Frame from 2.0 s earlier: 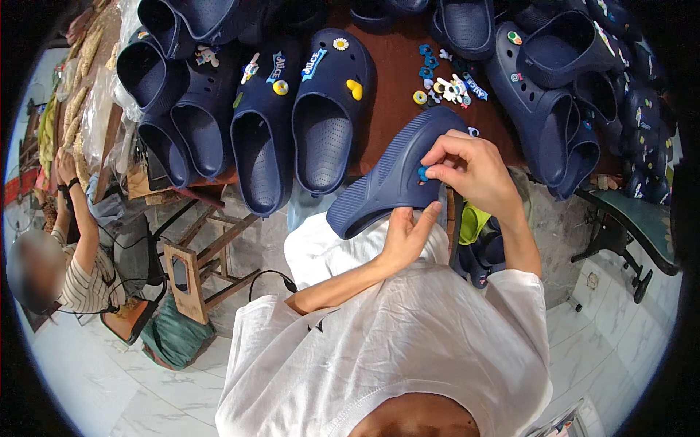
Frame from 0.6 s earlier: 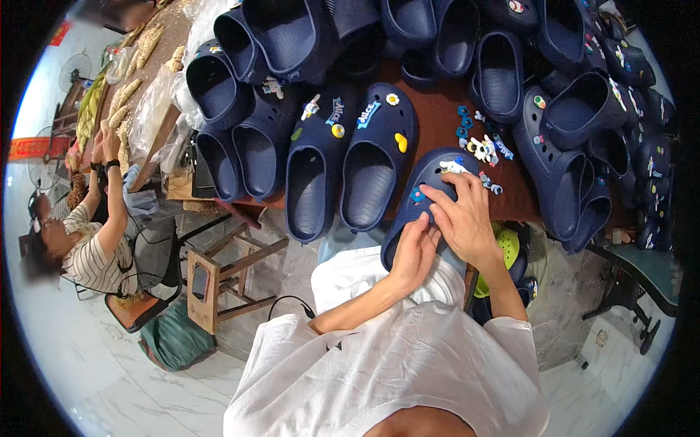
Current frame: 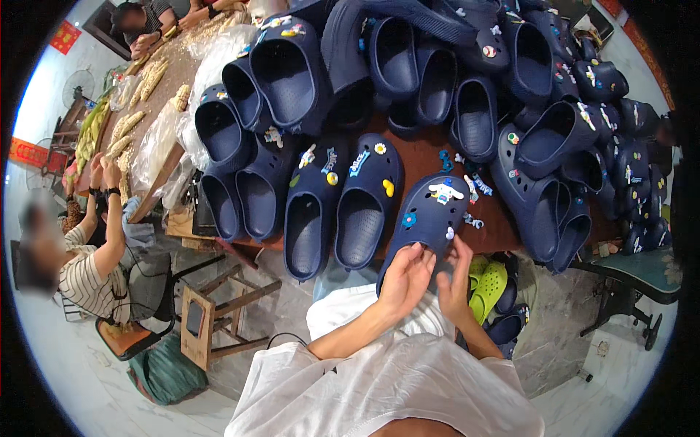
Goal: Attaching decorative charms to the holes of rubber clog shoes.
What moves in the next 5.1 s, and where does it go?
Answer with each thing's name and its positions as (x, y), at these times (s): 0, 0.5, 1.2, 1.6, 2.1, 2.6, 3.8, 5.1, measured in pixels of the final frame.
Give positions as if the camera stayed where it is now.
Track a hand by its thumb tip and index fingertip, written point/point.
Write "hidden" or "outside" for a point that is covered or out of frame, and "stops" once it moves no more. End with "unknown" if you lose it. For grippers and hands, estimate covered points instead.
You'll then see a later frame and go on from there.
navy clog with white puppy charm: (424, 224) (367, 181) (353, 157) stops
navy rubber clog: (527, 199) (527, 199) (527, 199) (527, 199) (527, 199) (528, 199) (526, 231) (429, 237)
blue flower charm: (409, 220) (344, 156) hidden hidden hidden hidden hidden hidden
green and white round charm: (513, 138) (513, 138) (513, 138) (513, 138) (513, 138) (513, 138) hidden (420, 201)
left hand: (413, 246)/(420, 243) (348, 172)/(365, 157) (346, 221)/(339, 196) (345, 221)/(336, 198) (404, 279)/(415, 249) (427, 257)/(433, 226) (520, 189)/(514, 156) (455, 272)/(455, 224)
right hand: (437, 270)/(458, 235) (384, 212)/(400, 175) (362, 202)/(377, 166) (393, 222)/(396, 200) (467, 276)/(476, 267) (516, 224)/(539, 214) (514, 249)/(524, 247) (420, 292)/(431, 280)

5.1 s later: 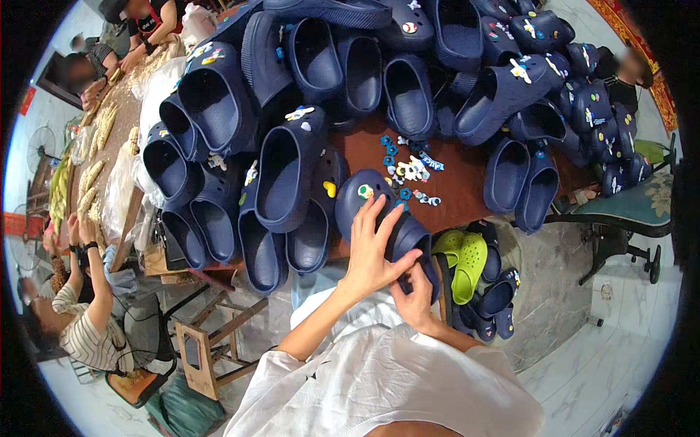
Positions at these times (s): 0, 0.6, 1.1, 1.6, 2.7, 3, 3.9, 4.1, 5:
navy rubber clog: (385, 224) (371, 240) (373, 242) (374, 216) (384, 219) (381, 218) stops
blue flower charm: (401, 206) (390, 215) (390, 218) (399, 188) (408, 161) (396, 153) (410, 154) hidden hidden
green and white round charm: (364, 191) (359, 190) (360, 191) (377, 159) hidden hidden hidden hidden hidden
small pink and white charm: hidden (348, 232) (348, 232) (353, 192) hidden hidden hidden hidden (359, 195)
left hand: (417, 253)/(403, 206) (375, 256)/(382, 236) (370, 259)/(378, 240) (378, 218)/(392, 199) (389, 155)/(379, 152) (371, 149)/(370, 148) (369, 187)/(362, 167) (363, 199)/(361, 173) (375, 228)/(347, 204)
right hand: (390, 280)/(399, 265) (434, 206)/(430, 198) (388, 169)/(381, 147) (402, 177)/(409, 165) (414, 164)/(422, 159) (394, 160)/(397, 147) (408, 160)/(410, 146) (392, 171)/(394, 154) (362, 198)/(373, 175)

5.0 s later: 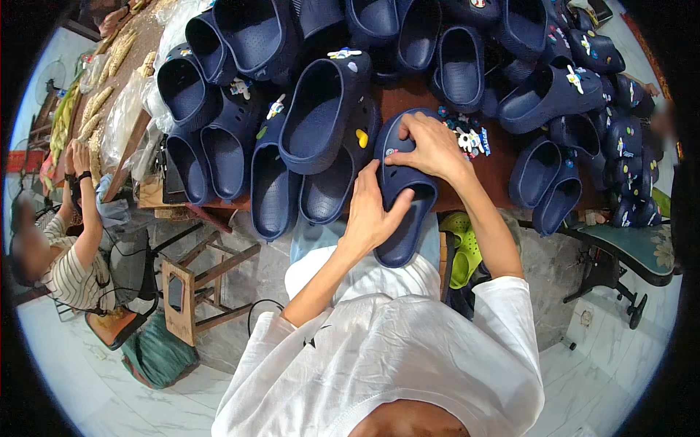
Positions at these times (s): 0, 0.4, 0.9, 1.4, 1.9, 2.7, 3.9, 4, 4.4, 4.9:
navy rubber clog: (406, 184) (406, 184) (407, 185) (411, 176) (405, 169) (439, 107) (479, 233) (473, 228) (440, 188) (464, 202)
white cartoon character charm: (575, 79) (575, 79) (575, 79) (575, 79) (575, 79) (575, 79) (575, 79) (575, 79) (575, 79) (562, 87)
small pale blue bear charm: hidden hidden hidden hidden hidden hidden (596, 79) (596, 79) (596, 79) (574, 66)
left hand: (400, 191)/(375, 159) (382, 199)/(372, 156) (381, 197)/(373, 155) (388, 196)/(379, 153) (383, 190)/(376, 148) (419, 196)/(388, 141) (419, 274)/(428, 237) (410, 276)/(416, 237) (396, 262)/(389, 222) (409, 269)/(408, 226)
right hand: (392, 157)/(408, 136) (385, 154)/(401, 131) (391, 137)/(400, 134) (479, 137)/(476, 133) (406, 219)/(436, 184) (433, 170)/(437, 148) (519, 210)/(533, 198) (509, 212)/(525, 199) (460, 162)/(483, 139) (524, 132)/(548, 130)

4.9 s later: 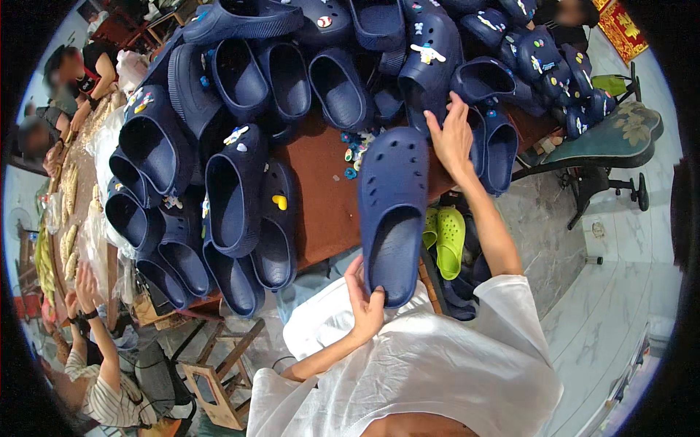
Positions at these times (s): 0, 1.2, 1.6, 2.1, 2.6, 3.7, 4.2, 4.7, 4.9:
navy rubber clog: (393, 213) (431, 165) stops
navy rubber clog: (427, 70) (482, 141) (427, 178) (323, 215) (317, 220) (314, 219) (321, 218) stops
white cartoon character charm: (428, 54) (505, 123) (444, 152) (321, 195) (312, 193) (332, 173) hidden hidden hidden
pale square charm: hidden (502, 134) (439, 168) (319, 205) (306, 203) hidden (320, 204) (337, 186) (344, 179)
small pale blue bear charm: (418, 28) (489, 93) (413, 128) (288, 183) (274, 183) (269, 183) (277, 180) (272, 183) (277, 179)
left hand: (379, 292)/(359, 255) (436, 216)/(410, 191) (404, 214)/(394, 198) (333, 254)/(333, 240) (312, 219)/(303, 199) (314, 210)/(312, 198) (318, 207)/(315, 196) (318, 206)/(317, 193) (318, 200)/(317, 186)
right hand: (431, 112)/(453, 96) (499, 182)/(505, 164) (456, 212)/(457, 195) (365, 242)/(369, 223) (354, 189)/(364, 180) (357, 174)/(365, 177) (362, 173)/(377, 153) (357, 189)/(356, 174) (349, 195)/(348, 182)

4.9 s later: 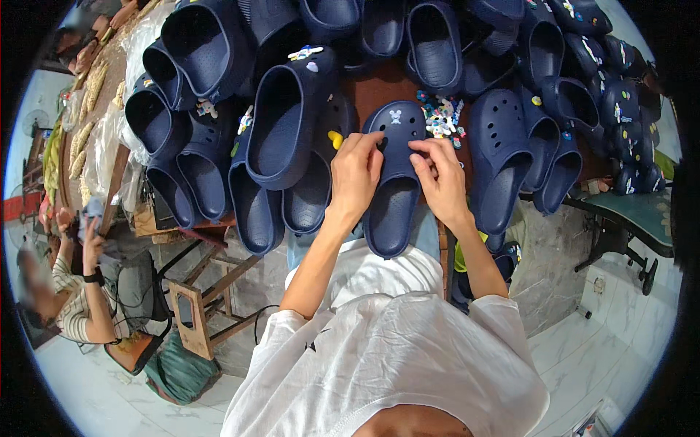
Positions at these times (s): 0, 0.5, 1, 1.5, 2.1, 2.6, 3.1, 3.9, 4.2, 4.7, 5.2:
navy rubber clog: (394, 175) (394, 174) (393, 171) (391, 173) (393, 172) (392, 173) (394, 176) (528, 139) stops
navy rubber clog: (569, 103) (569, 103) (569, 103) (569, 103) (569, 103) (569, 103) (569, 103) (569, 103) (569, 103) (565, 99) (603, 117)
pale square charm: (410, 138) (433, 127) hidden hidden hidden hidden hidden hidden hidden hidden hidden
left hand: (376, 150)/(380, 135) (402, 158)/(391, 138) (417, 186)/(402, 153) (417, 183)/(401, 152) (415, 184)/(401, 153) (374, 196)/(362, 165) (370, 196)/(361, 167) (506, 179)/(494, 129) (512, 185)/(504, 133) (503, 201)/(501, 144) (475, 178)/(492, 138)
right hand: (413, 157)/(414, 142) (430, 134)/(433, 120) (399, 124)/(418, 98) (393, 115)/(406, 98) (439, 109)/(437, 103) (436, 108)/(439, 108) (470, 139)/(465, 129) (540, 150)/(531, 134) (545, 160)/(538, 148) (560, 100)/(561, 117) (593, 130)/(591, 120)

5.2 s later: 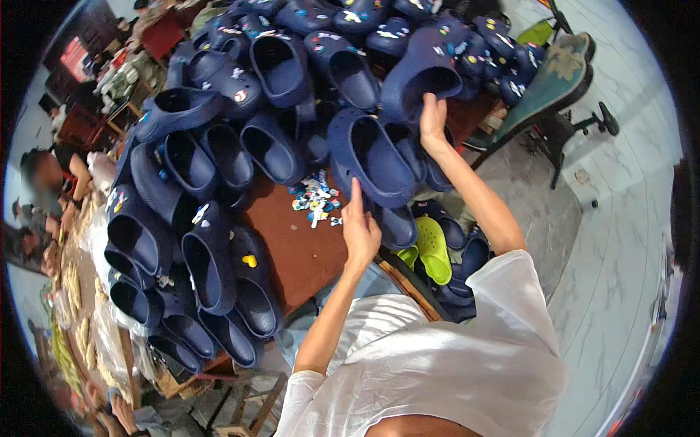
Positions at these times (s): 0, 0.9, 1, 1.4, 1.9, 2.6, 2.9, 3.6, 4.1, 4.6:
navy rubber clog: (422, 74) (289, 251) (295, 255) (297, 257) (305, 254) (307, 254) (302, 253) stops
red round charm: (450, 48) (285, 215) (287, 218) (288, 220) (292, 215) (296, 214) (291, 216) (286, 218) (289, 218) hidden
left hand: (363, 218)/(348, 182) (287, 282)/(274, 266) (288, 277)/(275, 260) (290, 260)/(277, 245) (294, 247)/(277, 243) (295, 244)/(286, 243) (288, 247)/(282, 244) (288, 249)/(283, 252) (287, 251)/(280, 248) (280, 253)/(277, 248)
right hand: (423, 93)/(421, 86) (326, 264)/(328, 242) (330, 264)/(333, 241) (326, 234)/(321, 222) (301, 225)/(321, 218) (305, 211)/(314, 213) (305, 213)/(312, 212) (317, 198)/(322, 206) (288, 221)/(299, 204) (286, 217)/(298, 204)

